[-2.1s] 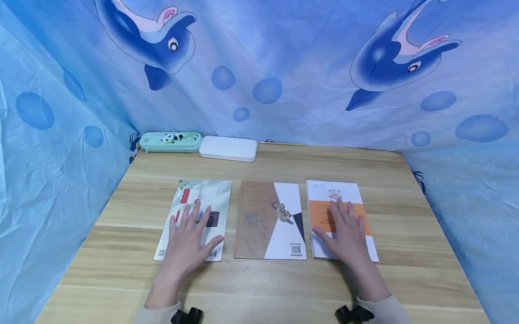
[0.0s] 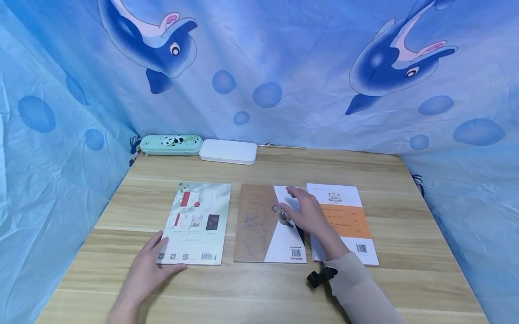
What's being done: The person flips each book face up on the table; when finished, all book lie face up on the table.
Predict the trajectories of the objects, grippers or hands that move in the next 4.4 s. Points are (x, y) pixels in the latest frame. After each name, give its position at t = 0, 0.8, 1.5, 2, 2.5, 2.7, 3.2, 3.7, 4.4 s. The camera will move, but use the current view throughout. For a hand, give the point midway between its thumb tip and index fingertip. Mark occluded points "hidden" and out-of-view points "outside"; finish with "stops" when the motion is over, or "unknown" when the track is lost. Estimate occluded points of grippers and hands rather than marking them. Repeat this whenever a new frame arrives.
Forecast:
right hand: (279, 197) (259, 193) (239, 192) (234, 187) (230, 188) (228, 187) stops

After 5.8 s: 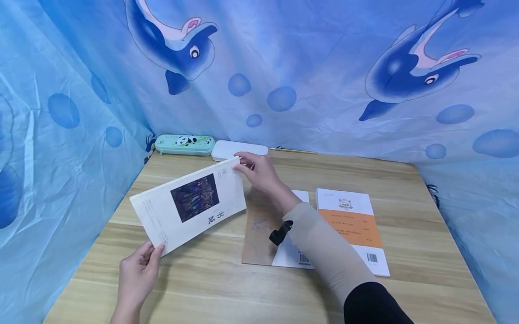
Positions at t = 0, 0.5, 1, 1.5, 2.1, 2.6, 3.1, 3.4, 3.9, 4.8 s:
pale green and white magazine: (191, 202) (197, 206) (199, 215) (201, 220) stops
left hand: (154, 244) (154, 243) (155, 246) (157, 251) (153, 235) (156, 212) (166, 206) (165, 210) (164, 226) (168, 249)
right hand: (229, 161) (227, 165) (221, 180) (221, 191) (226, 199) (235, 221) (236, 222) (235, 216) (236, 199) (233, 198)

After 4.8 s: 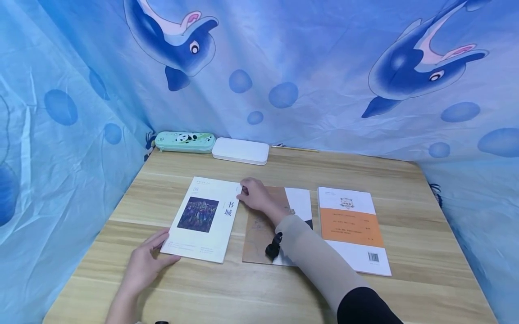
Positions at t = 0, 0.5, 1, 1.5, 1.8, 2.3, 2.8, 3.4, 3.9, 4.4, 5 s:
left hand: (168, 248) (169, 247) (170, 246) (192, 230) (206, 227) (226, 229) (244, 234) (251, 246) (251, 245) (251, 247) (243, 238)
right hand: (233, 196) (232, 195) (244, 181) (262, 183) (271, 188) (295, 194) (304, 197) (302, 202) (308, 192) (311, 197) (317, 192)

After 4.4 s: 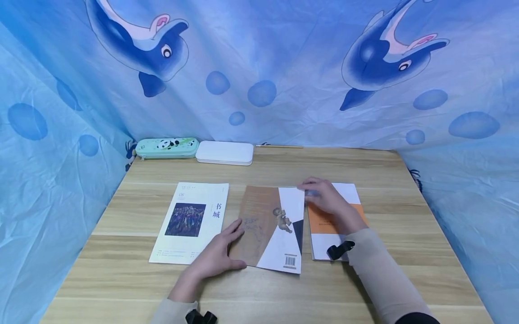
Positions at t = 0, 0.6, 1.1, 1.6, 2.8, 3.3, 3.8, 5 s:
brown and white art book with portrait cover: (270, 226) (269, 217) (270, 200) (262, 192) (257, 216) (259, 221) (257, 221) (258, 217)
left hand: (240, 249) (231, 240) (224, 230) (220, 227) (225, 246) (218, 233) (214, 216) (220, 221)
right hand: (297, 193) (302, 188) (306, 172) (304, 163) (270, 175) (272, 182) (282, 196) (288, 199)

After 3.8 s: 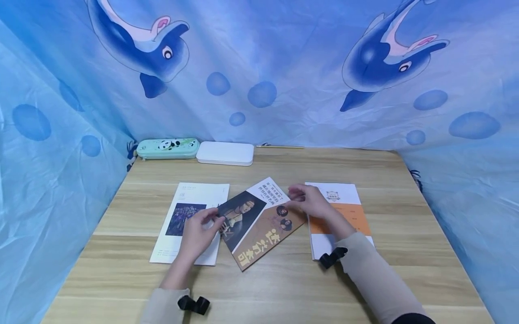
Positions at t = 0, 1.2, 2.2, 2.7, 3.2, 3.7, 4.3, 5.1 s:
left hand: (215, 216) (221, 221) (232, 240) (234, 238) (245, 229) (262, 230) (280, 235) (303, 245)
right hand: (282, 197) (288, 200) (283, 196) (286, 190) (301, 185) (308, 188) (330, 191) (355, 192)

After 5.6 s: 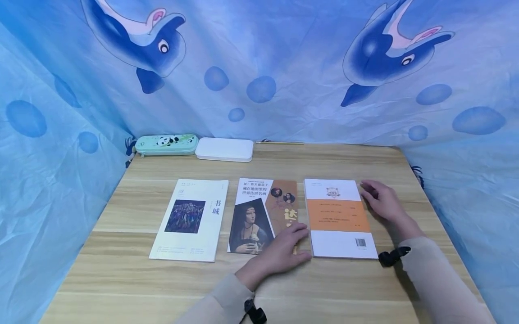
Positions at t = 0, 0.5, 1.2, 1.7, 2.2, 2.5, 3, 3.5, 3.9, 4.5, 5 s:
orange and white illustrated book: (339, 217) (339, 217) (337, 220) (340, 221) (341, 214) (339, 205) (335, 198) (333, 205) (330, 214) (329, 222) (328, 223)
left hand: (308, 244) (311, 248) (309, 246) (310, 246) (305, 243) (301, 235) (299, 227) (300, 232) (294, 230) (283, 217) (284, 208)
right hand: (361, 187) (354, 186) (358, 192) (364, 191) (369, 184) (370, 178) (371, 168) (362, 171) (346, 176) (334, 189) (349, 206)

